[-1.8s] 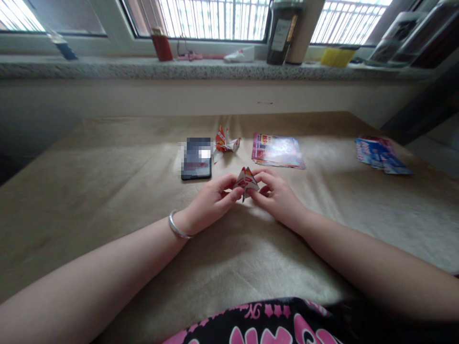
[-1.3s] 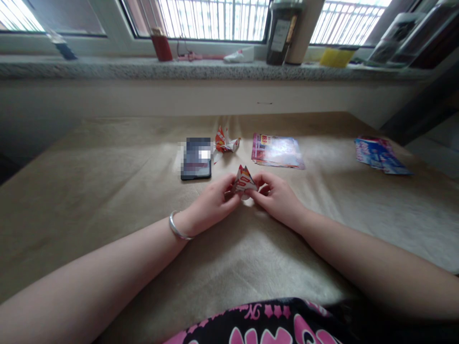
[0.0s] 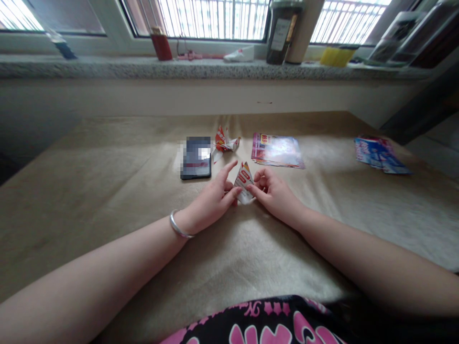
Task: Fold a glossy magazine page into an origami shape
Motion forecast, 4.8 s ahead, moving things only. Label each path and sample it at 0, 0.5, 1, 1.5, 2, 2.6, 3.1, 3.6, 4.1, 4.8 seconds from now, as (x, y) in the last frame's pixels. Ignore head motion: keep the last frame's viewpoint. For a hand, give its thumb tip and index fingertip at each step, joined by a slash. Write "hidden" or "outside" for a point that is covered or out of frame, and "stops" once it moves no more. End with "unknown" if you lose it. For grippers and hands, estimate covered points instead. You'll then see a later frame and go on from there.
left hand: (240, 190)/(238, 162) (240, 193)/(244, 186) (239, 200)/(245, 200) (236, 204)/(248, 203) (234, 206)/(247, 205) (230, 203)/(240, 204) (237, 203)/(248, 189) (238, 204)/(247, 191) (234, 204)/(246, 191) (233, 205)/(239, 184)
right hand: (247, 187)/(254, 183) (244, 195)/(247, 190) (248, 204)/(246, 206) (254, 205)/(249, 211) (254, 208)/(250, 212) (253, 208)/(248, 212) (252, 198)/(244, 195) (253, 190)/(242, 183) (245, 190)/(235, 175) (241, 179)/(233, 168)

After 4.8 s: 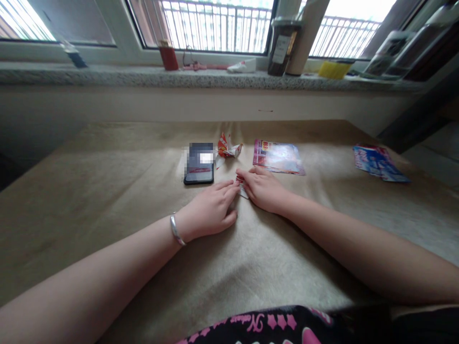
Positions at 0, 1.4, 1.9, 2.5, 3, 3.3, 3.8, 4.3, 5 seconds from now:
red and white folded magazine page: (242, 188) (244, 200) stops
left hand: (236, 211)/(242, 190) (237, 206)/(244, 202) (240, 208)/(238, 204) (234, 201)/(237, 198) (235, 202)/(237, 199) (235, 202)/(232, 206) (222, 202)/(221, 206) (218, 201)/(217, 205) (226, 202)/(225, 204)
right hand: (243, 185)/(236, 174) (248, 207)/(245, 199) (250, 209)/(254, 207) (251, 200)/(246, 191) (250, 201)/(247, 201) (247, 202)/(248, 204) (255, 201)/(257, 203) stops

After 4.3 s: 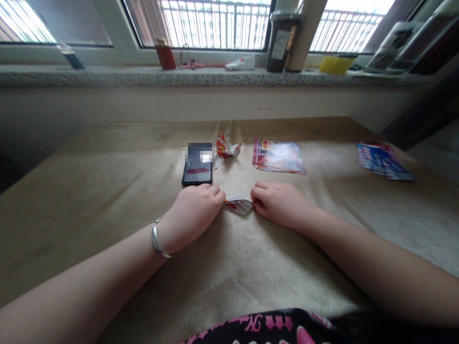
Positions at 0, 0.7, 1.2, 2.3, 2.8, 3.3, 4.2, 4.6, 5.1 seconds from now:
red and white folded magazine page: (239, 204) (239, 203) (242, 199) (239, 197) (236, 199) (237, 199) (244, 200) (247, 208) (240, 192)
left hand: (216, 203)/(216, 207) (224, 203)/(224, 206) (231, 208)/(235, 205) (225, 204)/(230, 204) (212, 208)/(219, 209) (215, 214)/(223, 207) (232, 217)/(247, 207) (230, 215)/(244, 200) (241, 201)/(242, 188)

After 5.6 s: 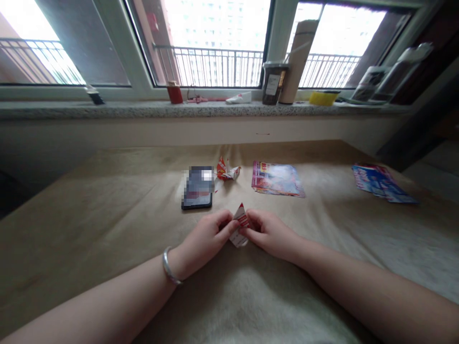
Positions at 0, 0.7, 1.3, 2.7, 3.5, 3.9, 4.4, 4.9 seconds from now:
red and white folded magazine page: (240, 226) (235, 232) (240, 216) (241, 217) (240, 214) (239, 213) (241, 209) (242, 216)
left hand: (240, 223)/(236, 232) (239, 213)/(232, 225) (242, 221)/(241, 216) (238, 222)/(236, 234) (238, 232)/(237, 231) (234, 231)/(234, 233) (236, 223)/(237, 216) (235, 224)/(238, 217)
right hand: (240, 231)/(241, 232) (239, 238)/(242, 243) (240, 230)/(235, 233) (241, 229)/(237, 235) (246, 222)/(242, 222) (245, 221)/(247, 223) (247, 218)/(243, 214) (248, 223)/(243, 210)

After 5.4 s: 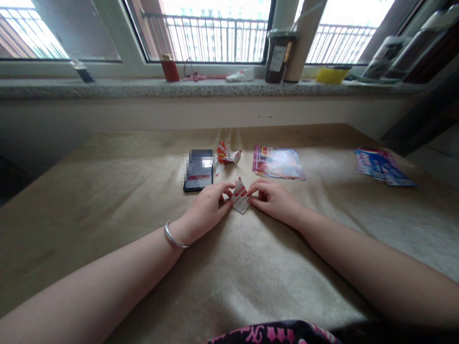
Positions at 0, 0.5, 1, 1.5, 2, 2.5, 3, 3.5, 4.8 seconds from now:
red and white folded magazine page: (240, 197) (241, 198) (242, 204) (242, 205) (243, 204) (246, 202) (246, 204) (249, 206) (244, 199)
left hand: (232, 202)/(238, 191) (232, 204)/(243, 205) (234, 207)/(242, 207) (230, 209)/(229, 211) (234, 211)/(232, 213) (236, 214)/(238, 212) (236, 213)/(238, 212) (235, 215)/(246, 210) (237, 216)/(252, 211)
right hand: (250, 201)/(247, 200) (250, 202)/(243, 205) (253, 203)/(244, 208) (256, 204)/(251, 209) (253, 205)/(253, 206) (251, 199)/(253, 199) (250, 202)/(250, 195) (253, 197)/(250, 196) (259, 196)/(246, 186)

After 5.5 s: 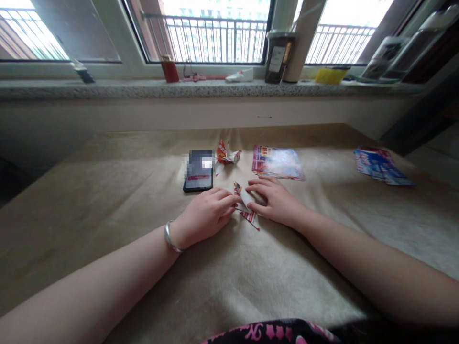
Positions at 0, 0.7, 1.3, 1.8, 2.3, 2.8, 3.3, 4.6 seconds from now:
left hand: (232, 209)/(241, 204) (235, 211)/(241, 210) (231, 207)/(237, 195) (231, 201)/(235, 201) (235, 206)/(240, 206) (231, 208)/(238, 206) (234, 212)/(237, 210) (238, 217)/(241, 213)
right hand: (249, 205)/(246, 192) (250, 202)/(250, 196) (249, 205)/(254, 207) (246, 200)/(246, 201) (248, 207)/(243, 206) (254, 207)/(249, 209) (247, 213)/(251, 205) (247, 211)/(253, 213)

